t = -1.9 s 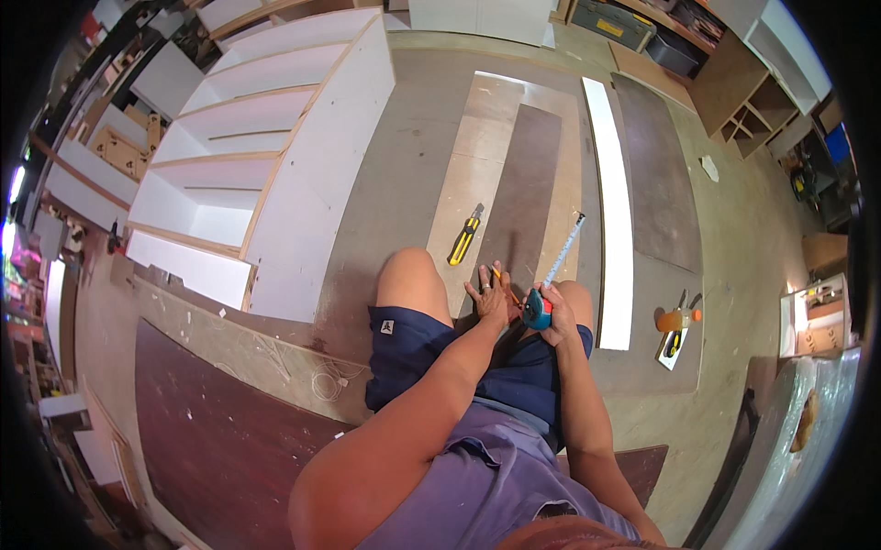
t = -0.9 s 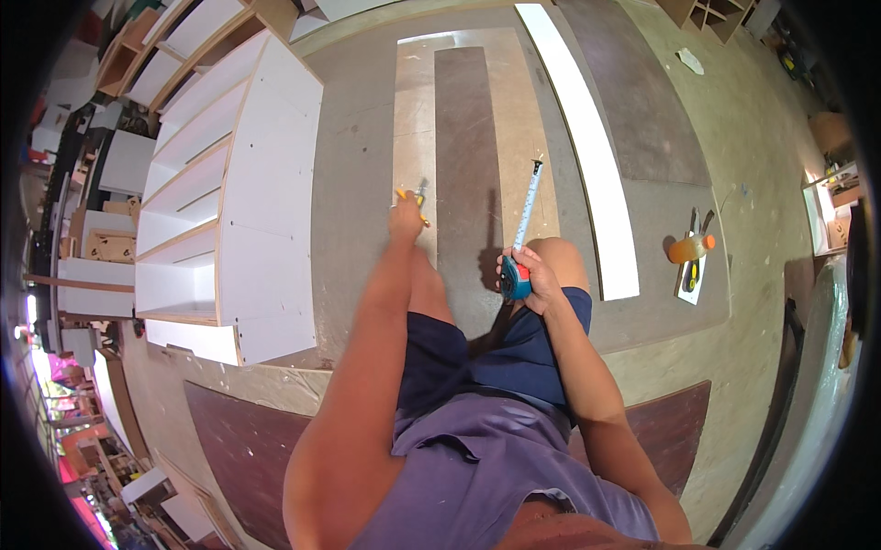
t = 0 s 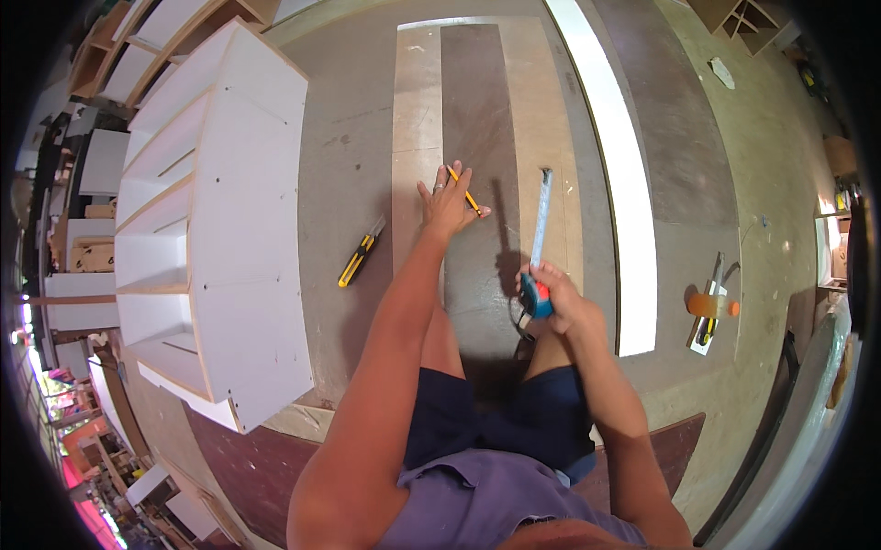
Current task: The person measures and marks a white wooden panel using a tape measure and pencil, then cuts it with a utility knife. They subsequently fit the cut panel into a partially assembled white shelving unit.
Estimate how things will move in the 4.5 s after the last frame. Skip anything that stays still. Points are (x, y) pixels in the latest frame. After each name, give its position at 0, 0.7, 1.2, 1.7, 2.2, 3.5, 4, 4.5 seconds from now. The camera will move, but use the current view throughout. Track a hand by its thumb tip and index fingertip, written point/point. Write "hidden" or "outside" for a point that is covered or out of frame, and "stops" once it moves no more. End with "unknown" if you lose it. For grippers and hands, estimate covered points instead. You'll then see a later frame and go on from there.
orange pencil: (464, 191) (432, 140) (433, 148) (435, 154) (430, 146) (436, 50) (432, 43) (443, 44)
teal tape measure: (537, 297) (510, 41) (512, 38) (515, 41) (510, 39) stops
dark brown laminate strip: (480, 172) (481, 131) stops
left hand: (489, 216)/(467, 172) (462, 146)/(427, 122) (466, 156)/(428, 129) (469, 159)/(432, 138) (463, 149)/(427, 132) (449, 41)/(446, 43) (440, 35)/(434, 32) (456, 35)/(453, 36)
right hand: (531, 266)/(523, 269) (505, 41)/(507, 44) (506, 40)/(503, 38) (510, 44)/(508, 42) (506, 41)/(505, 41) stops

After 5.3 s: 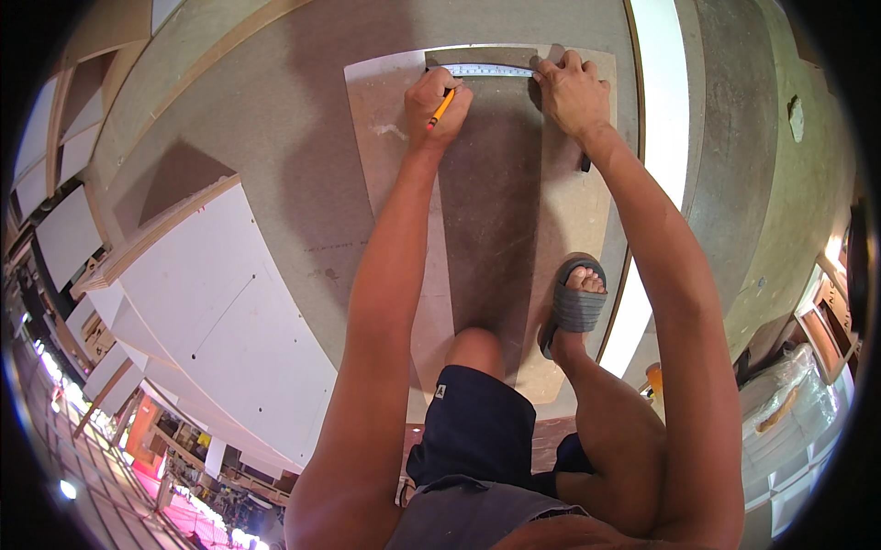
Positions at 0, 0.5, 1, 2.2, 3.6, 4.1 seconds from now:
orange pencil: (442, 107) (443, 107) (442, 142) (475, 263) (566, 454) outside
teal tape measure: (549, 71) (550, 72) (550, 72) (698, 290) (692, 310) (692, 310)
long white board: (665, 151) (665, 151) (665, 151) (665, 151) (771, 206) (604, 343)
left hand: (464, 84)/(453, 89) (462, 87)/(452, 90) (480, 126)/(483, 130) (493, 272)/(476, 228) (593, 470)/(593, 441) outside
right hand: (544, 77)/(540, 67) (543, 78)/(539, 67) (539, 78)/(536, 68) (658, 283)/(689, 271) (829, 246)/(801, 171) (595, 416)/(616, 302)

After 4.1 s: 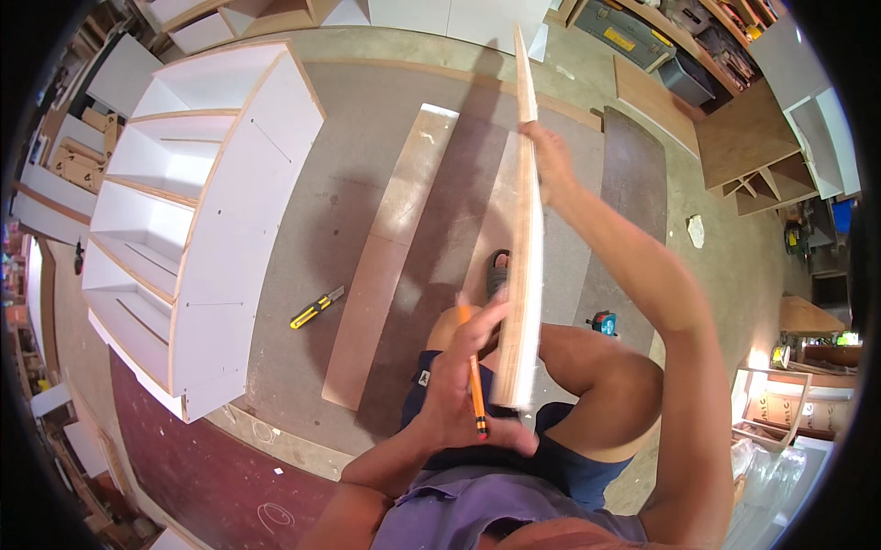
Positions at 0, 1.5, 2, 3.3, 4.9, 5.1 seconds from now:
orange pencil: (474, 371) (383, 429) (384, 441) (363, 442) (421, 331) (390, 281)
long white board: (524, 234) (459, 274) (450, 318) (451, 276) (457, 240) (453, 241)
left hand: (536, 441)/(497, 305) (400, 424)/(386, 414) (403, 430)/(385, 429) (379, 438)/(350, 436) (448, 337)/(415, 310) (410, 282)/(380, 260)
right hand: (517, 125)/(523, 136) (468, 299)/(463, 293) (484, 306)/(484, 303) (532, 185)/(547, 177) (448, 202)/(489, 184) (453, 183)/(494, 166)

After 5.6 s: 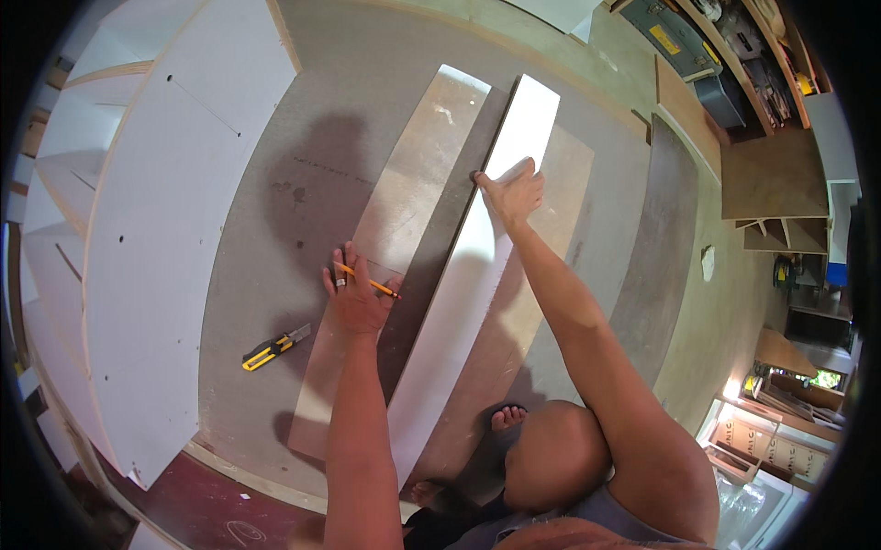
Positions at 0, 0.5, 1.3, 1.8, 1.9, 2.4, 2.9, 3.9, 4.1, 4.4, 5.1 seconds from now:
orange pencil: (368, 280) (368, 279) (369, 278) (369, 278) (370, 280) (367, 278) (367, 279) (291, 449) (325, 516) (369, 519) (358, 511)
long white board: (471, 268) (482, 280) (470, 275) (471, 276) (472, 276) (472, 277) (472, 276) (446, 332) (446, 332) (440, 345) (430, 351)
left hand: (397, 280)/(361, 256) (396, 282)/(361, 260) (395, 282)/(361, 260) (397, 281)/(362, 259) (397, 281)/(362, 259) (397, 281)/(362, 260) (396, 281)/(363, 258) (302, 435)/(287, 420) (346, 491)/(322, 483) (411, 490)/(367, 495) (394, 489)/(357, 489)
right hand: (477, 177)/(532, 160) (497, 184)/(546, 168) (478, 179)/(532, 159) (478, 179)/(529, 160) (478, 179)/(530, 160) (478, 180)/(527, 161) (477, 180)/(528, 161) (514, 272)/(499, 243) (496, 344)/(464, 333) (456, 400)/(395, 399) (441, 393)/(382, 392)

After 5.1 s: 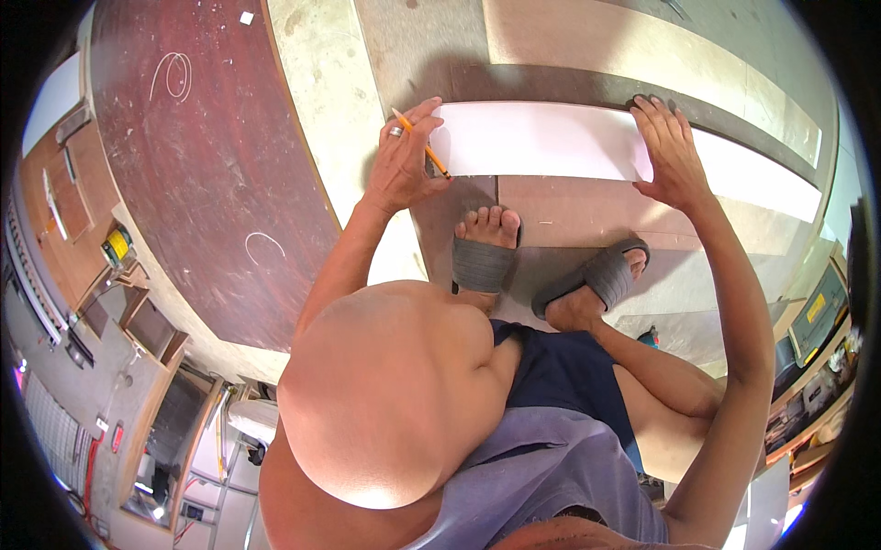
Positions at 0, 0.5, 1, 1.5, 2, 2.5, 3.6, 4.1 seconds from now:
orange pencil: (421, 143) (423, 145) (426, 134) (448, 109) (447, 110) (447, 103) outside outside
yellow and black utility knife: outside outside outside outside outside outside (721, 40) (811, 177)
long white board: (619, 143) (621, 154) (614, 162) (634, 160) (622, 158) (607, 152) (591, 148) (591, 148)
left hand: (447, 176)/(439, 124) (449, 176)/(440, 123) (455, 167)/(429, 98) (451, 138)/(439, 110) (441, 134)/(429, 112) (429, 134)/(424, 102) (707, 45)/(700, 25) (798, 179)/(794, 164)
right hand: (644, 179)/(637, 109) (642, 181)/(635, 109) (624, 192)/(631, 111) (738, 179)/(773, 182) (732, 179)/(771, 177) (731, 177)/(772, 176) (725, 166)/(755, 175) (726, 164)/(755, 171)

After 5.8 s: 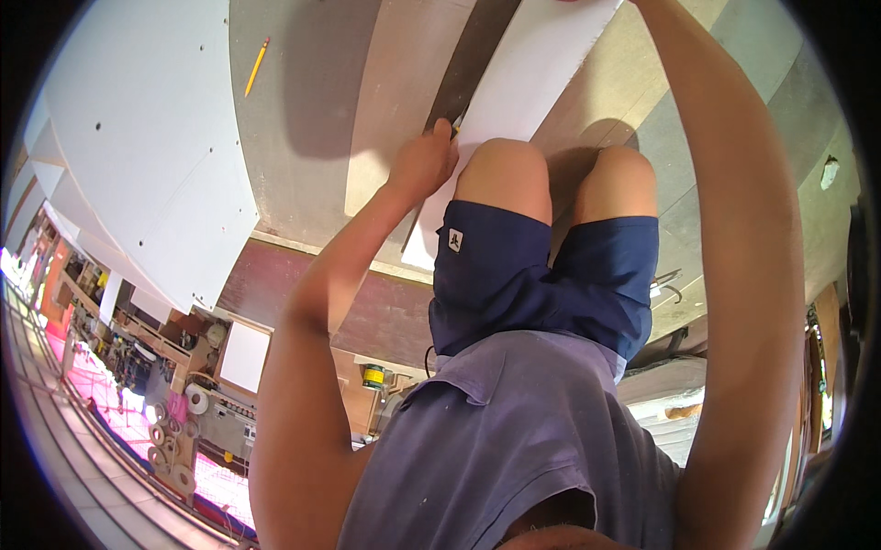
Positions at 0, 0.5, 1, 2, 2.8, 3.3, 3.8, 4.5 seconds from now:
yellow and black utility knife: (453, 131) (422, 213) (398, 266) hidden outside (443, 165) (408, 255) (392, 94)
left hand: (454, 142)/(439, 136) (423, 220)/(413, 215) (399, 276)/(398, 278) unknown

